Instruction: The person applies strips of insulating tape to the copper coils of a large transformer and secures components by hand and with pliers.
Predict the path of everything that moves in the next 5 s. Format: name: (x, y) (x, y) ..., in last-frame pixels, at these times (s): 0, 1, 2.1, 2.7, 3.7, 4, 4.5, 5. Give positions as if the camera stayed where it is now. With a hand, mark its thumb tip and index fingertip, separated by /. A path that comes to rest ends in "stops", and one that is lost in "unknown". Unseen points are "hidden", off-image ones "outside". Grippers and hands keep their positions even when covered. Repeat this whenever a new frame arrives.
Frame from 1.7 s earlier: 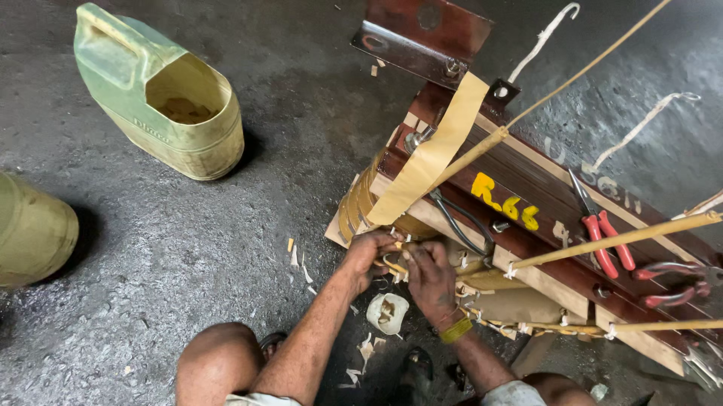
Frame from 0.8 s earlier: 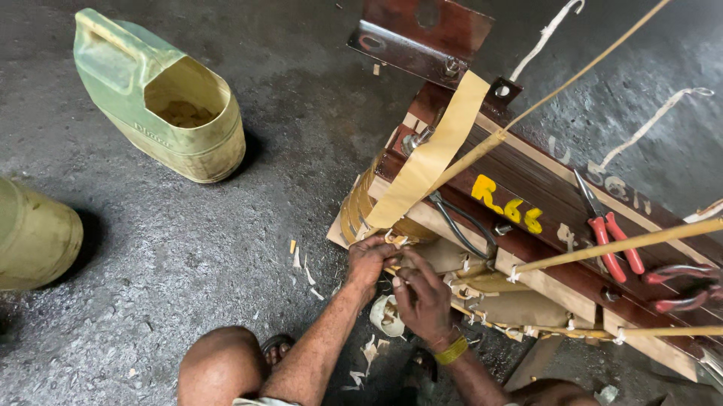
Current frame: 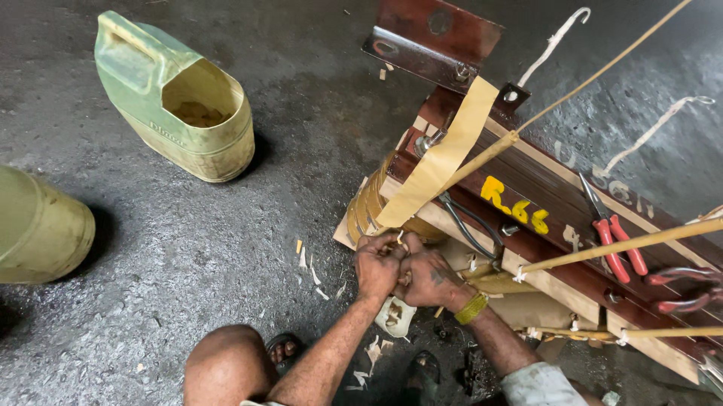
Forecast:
left hand: (401, 247)/(397, 237) (394, 242)/(400, 237) (400, 244)/(402, 236) (406, 245)/(400, 229) (391, 242)/(402, 251) (389, 242)/(400, 248) (403, 238)/(412, 263) outside
right hand: (399, 290)/(408, 284) (410, 253)/(410, 242) (407, 263)/(413, 248) (407, 251)/(405, 222) (400, 376)/(404, 330) (405, 393)/(407, 340) outside/(392, 363) outside

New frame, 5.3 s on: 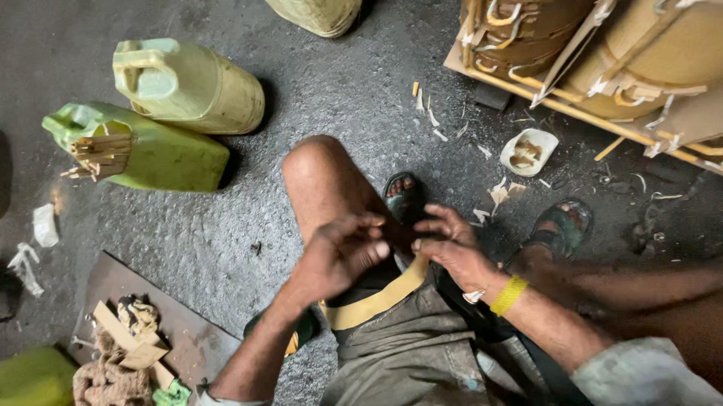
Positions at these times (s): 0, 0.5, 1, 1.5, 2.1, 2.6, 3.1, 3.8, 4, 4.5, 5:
narrow tan paper insulating tape strip: (380, 301) (380, 301) (452, 232) (563, 205) (694, 248) (700, 268) (676, 275) outside (678, 263) (678, 270) outside
left hand: (383, 254)/(381, 227) (399, 255)/(399, 208) (409, 273)/(424, 233) (431, 206)/(432, 207) (483, 182)/(492, 178) (483, 195)/(494, 200) (498, 198)/(507, 202) (517, 204)/(492, 199) (485, 194)/(466, 183) (515, 206)/(522, 176) (659, 244)/(636, 192)
right hand: (420, 248)/(424, 213) (415, 262)/(429, 240) (495, 190)/(492, 149) (637, 215)/(656, 159) outside outside outside outside (708, 324)/outside (710, 306)/outside outside

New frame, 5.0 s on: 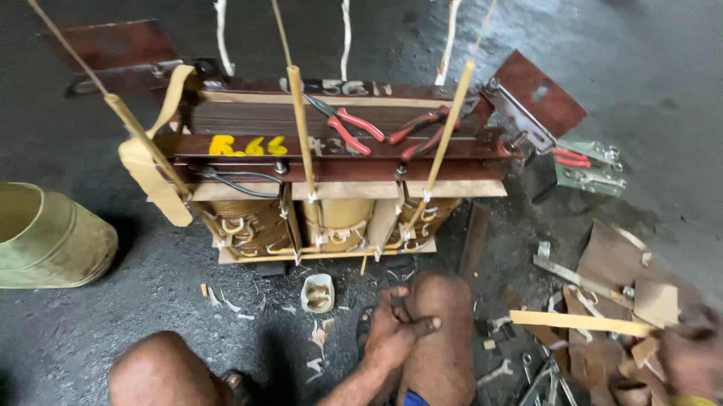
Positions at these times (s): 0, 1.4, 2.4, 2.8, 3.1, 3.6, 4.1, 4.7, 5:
narrow tan paper insulating tape strip: (587, 323) (406, 369) (325, 357) (280, 290) (277, 294) (279, 286) (277, 305) (303, 307) (305, 329)
left hand: (434, 322)/(409, 295) (360, 392)/(369, 385) (308, 367)/(316, 364) (277, 301)/(275, 297) (277, 302)/(286, 294) (276, 293)/(289, 291) (275, 284)/(288, 280) (302, 297)/(311, 284) (300, 309)/(311, 291)
right hand: (647, 317)/(674, 302) (489, 314)/(509, 269) (364, 332)/(357, 312) (362, 330)/(358, 300) (358, 319)/(360, 310) (356, 323)/(360, 311) (352, 325)/(356, 296) (323, 308)/(304, 282) (326, 302)/(298, 291)

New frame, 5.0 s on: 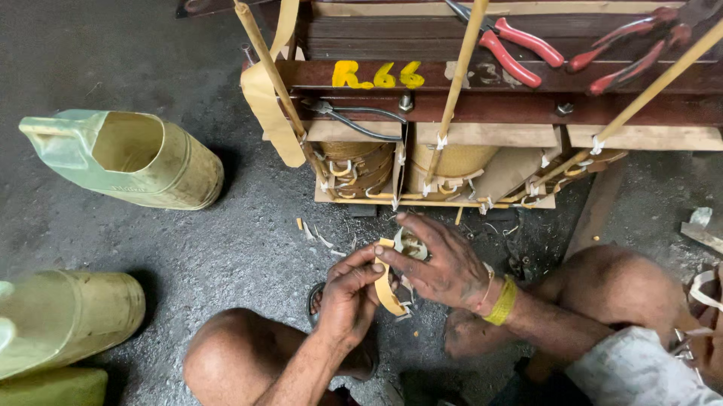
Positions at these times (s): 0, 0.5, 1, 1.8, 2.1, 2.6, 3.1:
narrow tan paper insulating tape strip: (384, 289) (381, 271) (369, 252) (394, 268) (384, 228) (351, 184) (352, 186)
left hand: (379, 267)/(390, 247) (375, 260)/(376, 233) (358, 240)/(358, 221) (389, 267)/(389, 262) (374, 227)/(374, 219) (330, 180)/(305, 146) (343, 185)/(318, 147)
right hand: (404, 259)/(380, 249) (411, 228)/(393, 192) (446, 299)/(408, 251) (410, 344)/(412, 295) (389, 246)/(412, 186) (365, 188)/(363, 152) (361, 187)/(355, 159)

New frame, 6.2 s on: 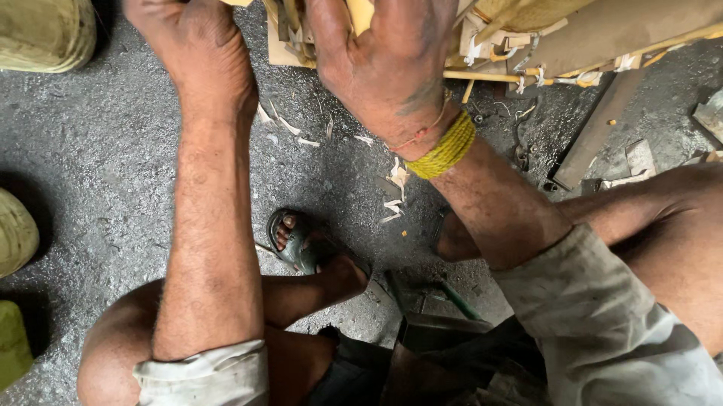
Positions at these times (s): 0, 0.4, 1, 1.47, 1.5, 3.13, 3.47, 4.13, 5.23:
narrow tan paper insulating tape strip: hidden (350, 26) (339, 28) (336, 31) (333, 33) (327, 17) (338, 15) (344, 5) outside
left hand: outside/(208, 12) outside outside outside outside outside/(247, 13) outside/(240, 14) outside outside

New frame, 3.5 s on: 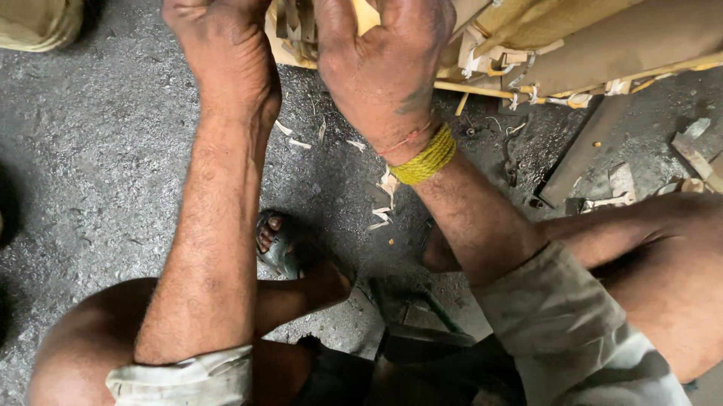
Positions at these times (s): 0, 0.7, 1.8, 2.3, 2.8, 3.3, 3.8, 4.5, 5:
narrow tan paper insulating tape strip: (365, 16) (370, 5) (376, 0) (391, 136) (178, 139) (173, 94) outside outside (370, 3)
left hand: outside/(256, 4) outside outside (275, 54)/outside outside outside outside outside outside

